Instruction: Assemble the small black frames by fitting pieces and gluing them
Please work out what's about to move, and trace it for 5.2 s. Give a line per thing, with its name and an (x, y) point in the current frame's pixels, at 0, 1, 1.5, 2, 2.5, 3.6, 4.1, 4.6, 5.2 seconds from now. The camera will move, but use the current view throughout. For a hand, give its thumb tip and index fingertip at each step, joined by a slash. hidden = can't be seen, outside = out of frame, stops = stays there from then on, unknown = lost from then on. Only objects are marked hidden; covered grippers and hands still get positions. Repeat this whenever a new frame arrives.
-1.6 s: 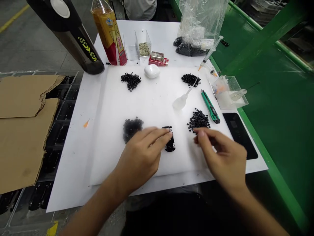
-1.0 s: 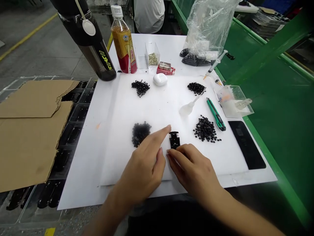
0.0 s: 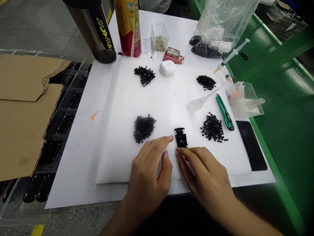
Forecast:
black toy car chassis frame: (181, 139) (181, 139) (181, 139) (180, 141) (177, 139) (173, 140) (174, 141) (177, 141) (182, 141)
left hand: (166, 153)/(175, 139) (167, 154)/(179, 140) (166, 153)/(179, 139) (169, 153)/(183, 129) (170, 154)/(180, 131) (171, 155)/(180, 132) (169, 155)/(180, 132) (169, 153)/(181, 132) (170, 151)/(189, 136)
right hand: (181, 159)/(179, 149) (188, 164)/(185, 162) (187, 167)/(182, 166) (196, 156)/(186, 154) (194, 159)/(185, 157) (196, 158)/(182, 152) (190, 160)/(181, 154) (191, 162)/(181, 153) (204, 153)/(200, 142)

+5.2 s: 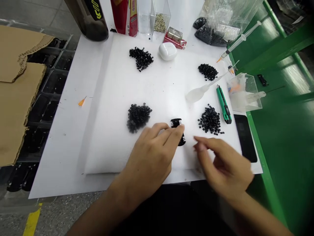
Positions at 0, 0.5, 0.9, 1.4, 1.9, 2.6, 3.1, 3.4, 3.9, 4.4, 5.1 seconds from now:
black toy car chassis frame: (179, 132) (178, 137) (178, 136) (176, 134) (175, 134) (172, 135) (170, 133) (172, 134) (174, 134) (176, 133) (177, 139)
translucent glue bottle with long nozzle: (196, 94) (196, 94) (196, 94) (196, 94) (196, 94) (196, 94) (196, 94) (196, 94) (196, 94) (196, 94) (253, 137)
left hand: (165, 143)/(186, 127) (167, 141)/(189, 129) (167, 142)/(184, 124) (166, 143)/(176, 126) (163, 143)/(175, 126) (161, 143)/(175, 126) (160, 145)/(174, 127) (160, 147)/(175, 132) (164, 153)/(177, 147) (163, 152)/(178, 146) (162, 139)/(186, 128)
right hand: (200, 145)/(197, 133) (199, 144)/(197, 141) (184, 152)/(180, 151) (191, 164)/(185, 160) (185, 160)/(184, 158) (181, 150)/(177, 147) (184, 154)/(173, 150) (186, 157)/(172, 152) (182, 144)/(193, 144) (213, 103)/(227, 92) (266, 118)/(260, 134)

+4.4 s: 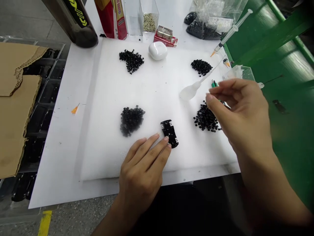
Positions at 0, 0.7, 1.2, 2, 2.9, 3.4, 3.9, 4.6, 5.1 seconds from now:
black toy car chassis frame: (169, 134) (172, 140) (176, 136) (173, 136) (173, 136) (173, 136) (173, 136) (178, 135) (179, 135)
translucent glue bottle with long nozzle: (189, 92) (251, 132) (238, 142) (238, 151) (258, 164) (253, 157) (249, 152) (234, 142) (230, 141)
left hand: (158, 154)/(173, 148) (156, 141)/(179, 128) (172, 140)/(177, 132) (181, 152)/(189, 143) (187, 165)/(200, 158) (179, 167)/(193, 170) (173, 150)/(180, 160) (181, 140)/(182, 130) (181, 139)/(181, 130)
right hand: (206, 100)/(219, 88) (261, 112)/(256, 129) (243, 126)/(238, 141) (246, 133)/(246, 159) (267, 141)/(271, 178) unknown

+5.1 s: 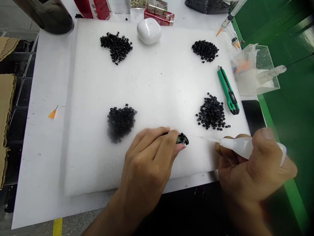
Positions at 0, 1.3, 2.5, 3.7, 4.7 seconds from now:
black toy car chassis frame: (178, 139) (178, 141) (174, 142) (174, 138) (172, 140)
translucent glue bottle with long nozzle: (244, 147) (248, 150) hidden (194, 85) (194, 85)
thin metal needle tool: (313, 57) (313, 57) (313, 57) (228, 130) (218, 143)
left hand: (181, 145)/(180, 133) (176, 149)/(184, 136) (173, 151)/(187, 143) (170, 150)/(183, 143) (173, 150)/(181, 150)

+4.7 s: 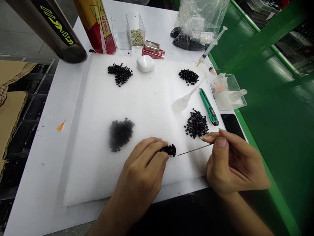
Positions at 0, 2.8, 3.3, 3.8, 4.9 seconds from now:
black toy car chassis frame: (166, 150) (299, 164) (299, 164) (299, 164) hidden
black toy car chassis frame: hidden hidden hidden outside (169, 147)

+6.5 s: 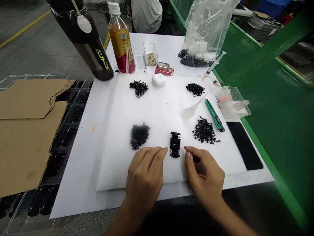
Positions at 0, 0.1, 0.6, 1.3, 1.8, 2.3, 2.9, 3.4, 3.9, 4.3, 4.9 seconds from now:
left hand: (159, 156)/(169, 149) (158, 156)/(169, 148) (156, 157)/(167, 148) (160, 156)/(166, 149) (161, 156)/(166, 149) (161, 155)/(167, 150) (159, 153)/(167, 148) (159, 154)/(167, 148) (159, 158)/(172, 138) (162, 156)/(172, 138) (164, 157)/(172, 141)
right hand: (188, 156)/(185, 149) (189, 156)/(186, 148) (189, 155)/(187, 148) (182, 166)/(174, 158) (183, 168)/(172, 160) (201, 147)/(197, 149) (205, 143)/(204, 147) (198, 149)/(204, 153) (185, 162)/(178, 157) (182, 159)/(179, 158) (189, 164)/(179, 150)

